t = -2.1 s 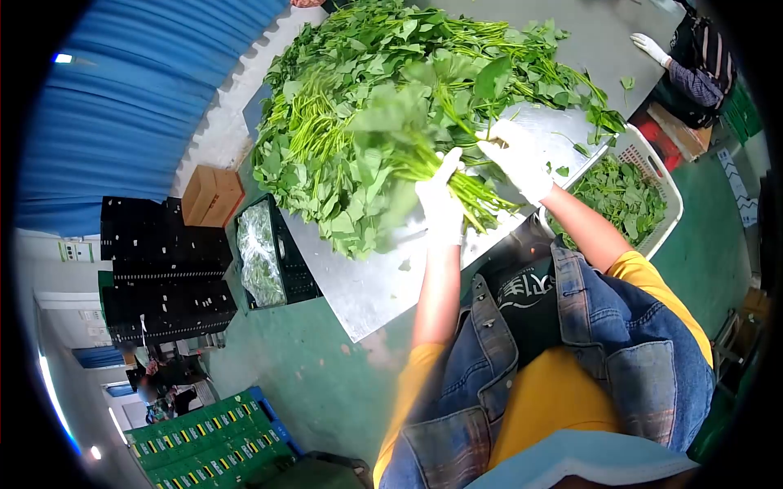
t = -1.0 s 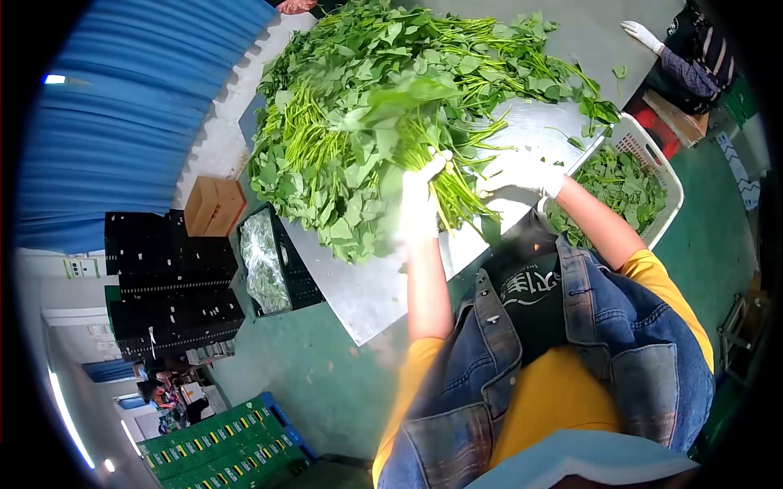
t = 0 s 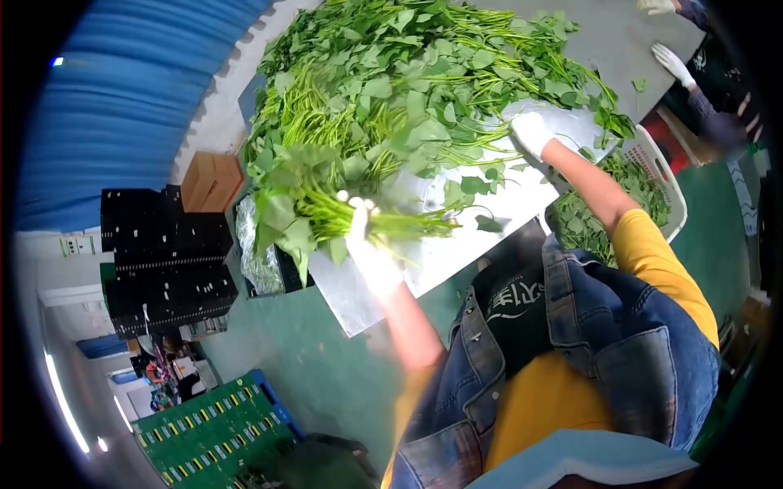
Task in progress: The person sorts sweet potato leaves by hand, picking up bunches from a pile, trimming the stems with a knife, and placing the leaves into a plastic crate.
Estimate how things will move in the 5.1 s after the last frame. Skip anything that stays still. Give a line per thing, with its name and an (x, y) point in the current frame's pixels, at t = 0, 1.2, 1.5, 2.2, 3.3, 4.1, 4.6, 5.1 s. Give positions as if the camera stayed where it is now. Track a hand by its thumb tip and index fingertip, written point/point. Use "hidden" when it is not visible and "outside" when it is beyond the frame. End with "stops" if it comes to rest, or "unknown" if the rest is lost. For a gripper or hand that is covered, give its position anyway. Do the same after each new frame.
bunch of sweet potato leaves: (336, 215) (391, 184) (403, 182) (430, 162) (347, 231) (390, 180) (430, 156) (382, 162)
left hand: (363, 208)/(349, 195) (415, 184)/(403, 175) (433, 184)/(419, 172) (455, 173)/(450, 168) (361, 224)/(353, 207) (417, 173)/(406, 168) (471, 169)/(460, 160) (409, 156)/(409, 150)
right hand: (511, 128)/(513, 124) (486, 198)/(478, 189) (466, 204)/(464, 207) (532, 176)/(527, 181) (506, 143)/(506, 136) (487, 183)/(482, 182) (472, 159)/(464, 149) (607, 198)/(606, 195)

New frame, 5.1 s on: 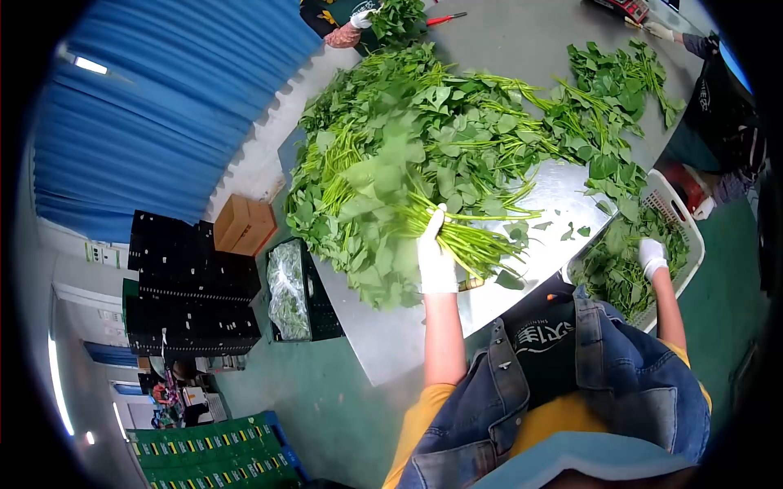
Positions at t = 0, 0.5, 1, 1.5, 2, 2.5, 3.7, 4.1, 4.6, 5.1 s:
bunch of sweet potato leaves: (418, 220) (465, 213) (426, 230) (392, 271) (380, 295) (409, 262) (434, 244) (403, 251) (404, 264) (387, 285)
left hand: (442, 215)/(442, 210) (495, 226)/(484, 213) (448, 225)/(447, 220) (410, 261)/(403, 248) (394, 284)/(396, 281) (423, 251)/(424, 241) (441, 227)/(446, 222) (421, 238)/(427, 231) (420, 255)/(425, 254) (404, 277)/(403, 270)
right hand: (624, 245)/(623, 243) (505, 210)/(501, 198) (559, 204)/(554, 203) (508, 163)/(507, 145) (495, 157)/(497, 156) (510, 215)/(499, 218) (541, 233)/(536, 213) (641, 256)/(643, 248) (531, 191)/(527, 174) (535, 196)/(528, 198)

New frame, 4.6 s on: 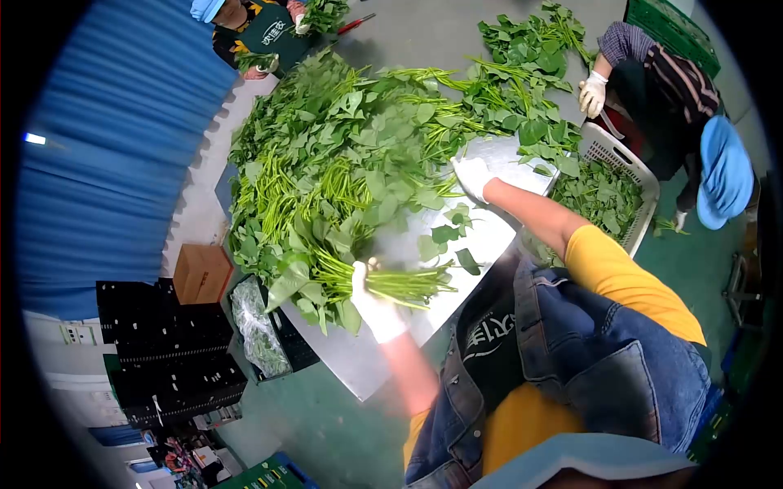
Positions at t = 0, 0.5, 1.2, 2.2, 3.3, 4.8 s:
bunch of sweet potato leaves: (345, 279) (334, 302) (369, 221) (395, 223) (353, 290) (406, 220)
left hand: (357, 266)/(363, 264) (348, 291)/(347, 284) (388, 221)/(384, 215) (420, 227)/(412, 222) (363, 281)/(356, 272) (435, 231)/(428, 219)
right hand: (461, 175)/(453, 160) (461, 180)/(454, 183) (462, 233)/(457, 224) (461, 217)/(456, 221) (430, 230)/(420, 227) (433, 223)/(425, 224)

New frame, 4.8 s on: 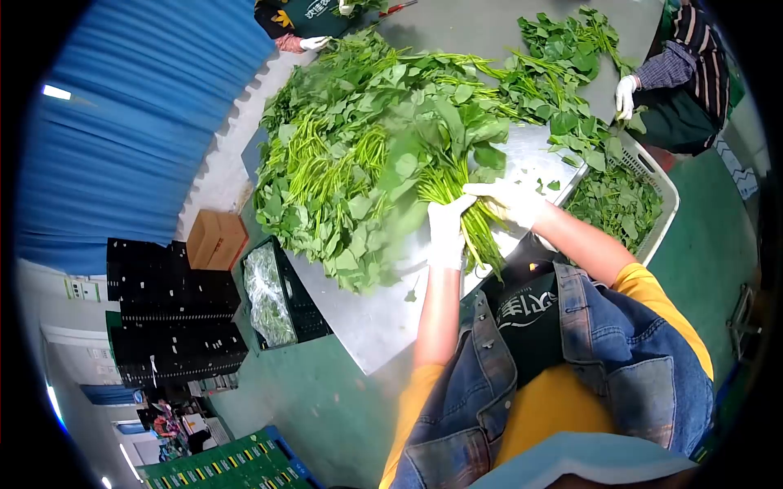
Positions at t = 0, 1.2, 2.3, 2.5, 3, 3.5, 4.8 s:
bunch of sweet potato leaves: (443, 183) (399, 223) (388, 240) (373, 279) (352, 358) (415, 294) (577, 252)
curved knife with wooden handle: hidden hidden hidden hidden (423, 273) (546, 236) (648, 272)
left hand: (471, 196)/(464, 185) (424, 210)/(420, 208) (415, 261)/(396, 234) (402, 286)/(395, 265) (348, 344)/(344, 341) (411, 286)/(413, 278) (586, 227)/(586, 221)
right hand: (468, 189)/(460, 192) (459, 241)/(447, 188) (448, 261)/(435, 243) (438, 284)/(406, 266) (444, 261)/(444, 252) (554, 231)/(556, 221) (637, 284)/(638, 286)

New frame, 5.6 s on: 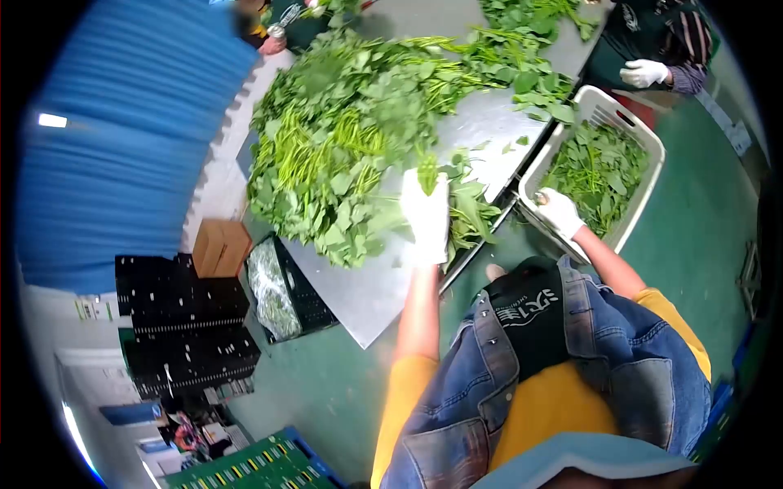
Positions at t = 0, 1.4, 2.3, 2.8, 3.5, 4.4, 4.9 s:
bunch of sweet potato leaves: (447, 202) (370, 162) (419, 110) (398, 137) (426, 158) (432, 10) (428, 12)
curved knife with wooden handle: (533, 198) (392, 223) stops
left hand: (437, 184)/(429, 174) (413, 148)/(393, 113) (393, 239)/(384, 224) (426, 246)/(418, 233) (415, 163)/(419, 153) (462, 156)/(435, 147) (462, 158)/(436, 147)
right hand: (540, 207)/(540, 198) (430, 164)/(407, 120) (458, 129)/(451, 122) (428, 145)/(425, 139) (452, 148)/(444, 135) (441, 24)/(448, 11) (439, 31)/(437, 8)

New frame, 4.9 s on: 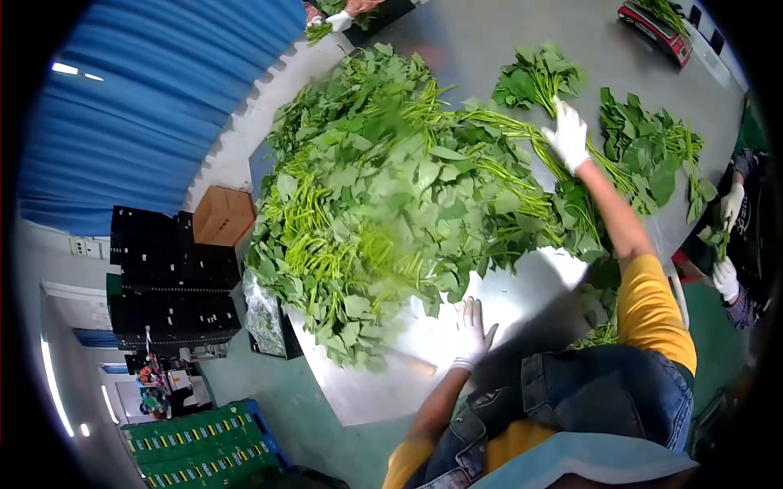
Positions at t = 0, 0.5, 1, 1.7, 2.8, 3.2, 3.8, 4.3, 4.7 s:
curved knife with wooden handle: (407, 359) (407, 359) (407, 359) (389, 385) (365, 413) (349, 400) (363, 423) (335, 413) (365, 385)
large handful of leafy stems: hidden hidden (353, 302) (353, 302) (313, 311) (327, 328) (325, 281) (324, 327) (417, 277)
left hand: (498, 325)/(476, 301) (490, 325)/(474, 305) (402, 387)/(398, 381) (390, 395)/(397, 393) (370, 430)/(372, 424) (356, 418)/(358, 411) (369, 435)/(370, 431) (342, 427)/(343, 421) (369, 404)/(372, 400)
right hand: (544, 131)/(556, 97) (509, 336)/(518, 307) (412, 324)/(410, 306) (383, 413)/(390, 396) (299, 319)/(277, 312) (309, 338)/(293, 338) (308, 283)/(287, 265) (299, 324)/(269, 319) (360, 282)/(335, 237)

